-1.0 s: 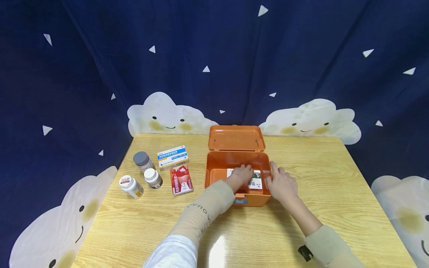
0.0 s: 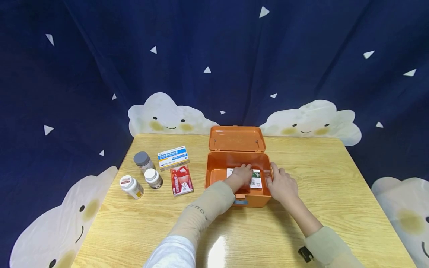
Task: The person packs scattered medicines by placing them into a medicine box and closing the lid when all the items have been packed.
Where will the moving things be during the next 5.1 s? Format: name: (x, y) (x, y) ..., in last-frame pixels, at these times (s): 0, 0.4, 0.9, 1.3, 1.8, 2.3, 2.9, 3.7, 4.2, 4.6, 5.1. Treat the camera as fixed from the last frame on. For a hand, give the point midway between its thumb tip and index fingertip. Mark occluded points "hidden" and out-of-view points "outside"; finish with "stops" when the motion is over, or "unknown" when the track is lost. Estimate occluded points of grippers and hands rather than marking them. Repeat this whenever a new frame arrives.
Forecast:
left hand: (253, 182) (258, 177) (254, 173) (249, 168) (238, 165) (224, 160) (206, 153) (189, 165) (186, 170) (184, 172) (183, 173)

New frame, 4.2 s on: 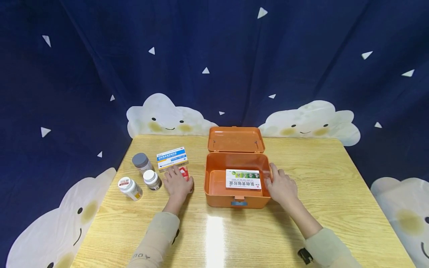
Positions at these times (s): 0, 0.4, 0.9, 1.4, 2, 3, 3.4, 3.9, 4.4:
red medicine carton: (180, 181) (180, 181) (181, 180) (180, 181) (181, 181) (186, 164) (192, 156) (202, 153) (213, 152)
left hand: (185, 171) (182, 173) (182, 174) (182, 175) (184, 173) (189, 156) (196, 150) (207, 147) (219, 148)

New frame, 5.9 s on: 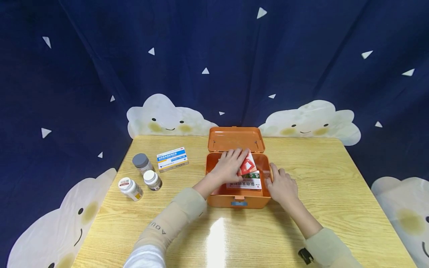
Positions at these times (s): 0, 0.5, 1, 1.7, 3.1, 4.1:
red medicine carton: (239, 165) (241, 169) (243, 172) (243, 175) stops
left hand: (247, 164) (250, 169) (253, 172) (254, 177) (252, 179) (255, 173)

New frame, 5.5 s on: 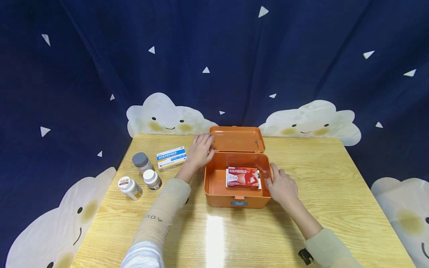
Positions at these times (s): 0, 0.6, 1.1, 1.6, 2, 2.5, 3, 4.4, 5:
blue and white medicine carton: (172, 159) (172, 159) (172, 159) (172, 159) (172, 159) (173, 157) (173, 157) (180, 160) (184, 158)
left hand: (215, 142) (199, 145) (190, 149) (186, 153) (185, 154) (182, 155) (181, 157) (189, 160) (191, 157)

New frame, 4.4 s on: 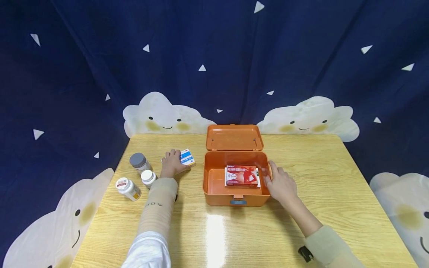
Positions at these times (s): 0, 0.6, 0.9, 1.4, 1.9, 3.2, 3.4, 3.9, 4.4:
blue and white medicine carton: (178, 160) (182, 158) (182, 153) (183, 146) (186, 138) (224, 144) (228, 147) (237, 155) (242, 162)
left hand: (187, 159) (190, 156) (190, 153) (189, 145) (193, 137) (232, 144) (237, 147) (246, 156) (251, 164)

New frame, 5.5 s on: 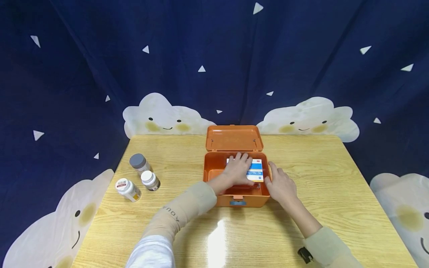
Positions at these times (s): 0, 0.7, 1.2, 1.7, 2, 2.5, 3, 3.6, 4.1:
left hand: (255, 171) (255, 173) (255, 174) (255, 174) (255, 174) (253, 173) (245, 165) (222, 153) (199, 146)

